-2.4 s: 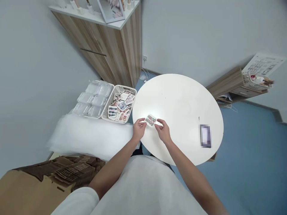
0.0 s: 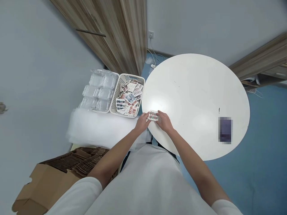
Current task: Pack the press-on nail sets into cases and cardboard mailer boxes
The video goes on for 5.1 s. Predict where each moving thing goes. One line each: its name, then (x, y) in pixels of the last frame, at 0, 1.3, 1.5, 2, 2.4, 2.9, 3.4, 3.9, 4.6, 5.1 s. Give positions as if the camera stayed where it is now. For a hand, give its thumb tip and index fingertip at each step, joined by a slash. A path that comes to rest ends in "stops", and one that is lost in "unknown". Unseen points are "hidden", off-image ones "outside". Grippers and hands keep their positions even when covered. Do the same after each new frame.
press-on nail set card: (153, 116) (152, 109) stops
clear hinged plastic case: hidden hidden hidden hidden hidden hidden hidden hidden (87, 94) (103, 110)
left hand: (150, 121)/(151, 112) (150, 122)/(150, 113) (150, 121)/(150, 112) (150, 123)/(149, 114) (145, 131)/(142, 122) (115, 131)/(109, 121) (89, 110)/(85, 104) (85, 97)/(85, 91) (83, 96)/(82, 89) (95, 110)/(96, 106)
right hand: (157, 121)/(156, 114) (150, 122)/(153, 114) (151, 122)/(153, 113) (153, 124)/(155, 114) (159, 129)/(156, 122) (129, 122)/(125, 117) (104, 108)/(104, 102) (91, 99)/(92, 93) (91, 98)/(93, 90) (110, 113)/(115, 103)

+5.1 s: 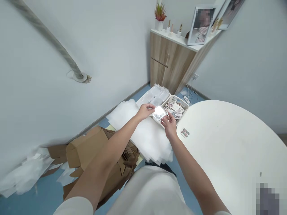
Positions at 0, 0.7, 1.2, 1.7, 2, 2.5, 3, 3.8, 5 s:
clear hinged plastic case: (160, 113) (210, 171) (235, 189) (246, 193) (243, 190) (240, 191) (243, 193) (245, 196) (243, 192)
left hand: (156, 111)/(156, 108) (210, 163)/(206, 154) (233, 183)/(225, 172) (250, 200)/(241, 190) (243, 190)/(236, 185) (233, 203)/(236, 176) (237, 204)/(241, 183) (240, 205)/(234, 181) (238, 202)/(235, 180)
right hand: (165, 118)/(168, 113) (217, 181)/(214, 175) (245, 203)/(238, 195) (248, 203)/(248, 198) (250, 205)/(251, 199) (254, 204)/(250, 200) (253, 208)/(251, 201) (250, 212)/(254, 203) (246, 206)/(252, 199)

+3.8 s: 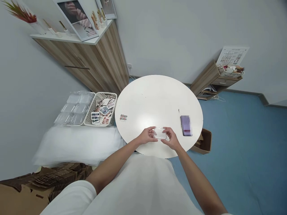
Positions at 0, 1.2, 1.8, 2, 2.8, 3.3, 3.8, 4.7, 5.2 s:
clear hinged plastic case: (160, 133) (158, 131) (157, 133) (157, 133) (157, 129) (156, 130) (155, 129) (157, 127) (157, 126)
left hand: (157, 141)/(157, 128) (156, 140)/(156, 127) (154, 139)/(153, 131) (153, 140)/(153, 131) (154, 140)/(153, 133) (153, 140)/(152, 133) (152, 140)/(152, 133) (153, 139)/(151, 132) (137, 136)/(139, 130)
right hand: (162, 141)/(164, 133) (161, 139)/(163, 132) (161, 136)/(162, 130) (163, 130)/(162, 130) (164, 127)/(160, 127) (158, 138)/(159, 134) (159, 138)/(160, 135) (159, 139)/(160, 132) (149, 138)/(151, 131)

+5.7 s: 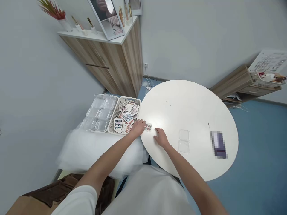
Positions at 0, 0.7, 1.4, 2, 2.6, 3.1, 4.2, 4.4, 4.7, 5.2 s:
press-on nail set card: (148, 127) (148, 128) (162, 135) (183, 150) (183, 146) (183, 145) (186, 147) (189, 151) (196, 154) (203, 160)
clear hinged plastic case: (184, 141) (184, 141) (184, 141) (184, 141) (184, 141) (184, 141) (187, 143) (191, 146) (198, 148) (206, 155)
left hand: (143, 129)/(145, 125) (143, 129)/(146, 125) (156, 140)/(159, 129) (178, 154)/(180, 143) (180, 151)/(181, 141) (179, 150)/(180, 140) (183, 149)/(180, 144) (187, 151)/(182, 146) (193, 153)/(188, 149) (200, 160)/(195, 156)
right hand: (156, 136)/(155, 129) (151, 132)/(152, 124) (165, 143)/(167, 130) (186, 156)/(187, 144) (187, 152)/(186, 142) (187, 152)/(186, 142) (192, 155)/(190, 144) (196, 159)/(194, 146) (204, 161)/(201, 148) (214, 152)/(205, 145)

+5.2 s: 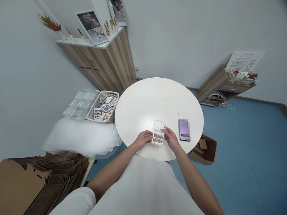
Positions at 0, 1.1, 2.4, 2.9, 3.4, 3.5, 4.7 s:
press-on nail set card: (158, 138) (159, 137) (156, 134) (140, 127) (124, 119) (123, 118) (123, 113)
clear hinged plastic case: (159, 133) (159, 136) (156, 134) (140, 127) (124, 119) (123, 118) (123, 113)
left hand: (153, 137)/(152, 135) (153, 136)/(154, 135) (153, 137)/(151, 133) (138, 131)/(137, 125) (122, 124)/(121, 118) (121, 123)/(120, 117) (121, 124)/(117, 117)
right hand: (166, 130)/(163, 127) (168, 132)/(164, 131) (161, 136)/(164, 130) (144, 132)/(144, 126) (123, 124)/(127, 117) stops

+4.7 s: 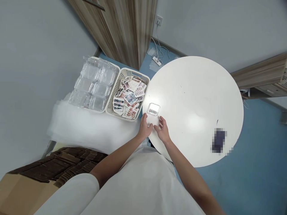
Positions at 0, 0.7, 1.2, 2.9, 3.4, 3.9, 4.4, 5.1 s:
white foam wrap sheet: hidden hidden (115, 136) (109, 130) (111, 135) (163, 141) (187, 140) (187, 136)
left hand: (151, 124)/(146, 113) (147, 149)/(142, 141) (125, 142)/(120, 136) (116, 138)/(115, 134) (120, 140)/(112, 137) (150, 139)/(141, 129) (172, 138)/(170, 130) (176, 145)/(176, 138)
right hand: (155, 125)/(160, 116) (159, 150)/(157, 144) (130, 145)/(128, 135) (123, 131)/(120, 128) (129, 135)/(119, 129) (181, 145)/(180, 134) (200, 148)/(199, 139) (189, 152)/(188, 144)

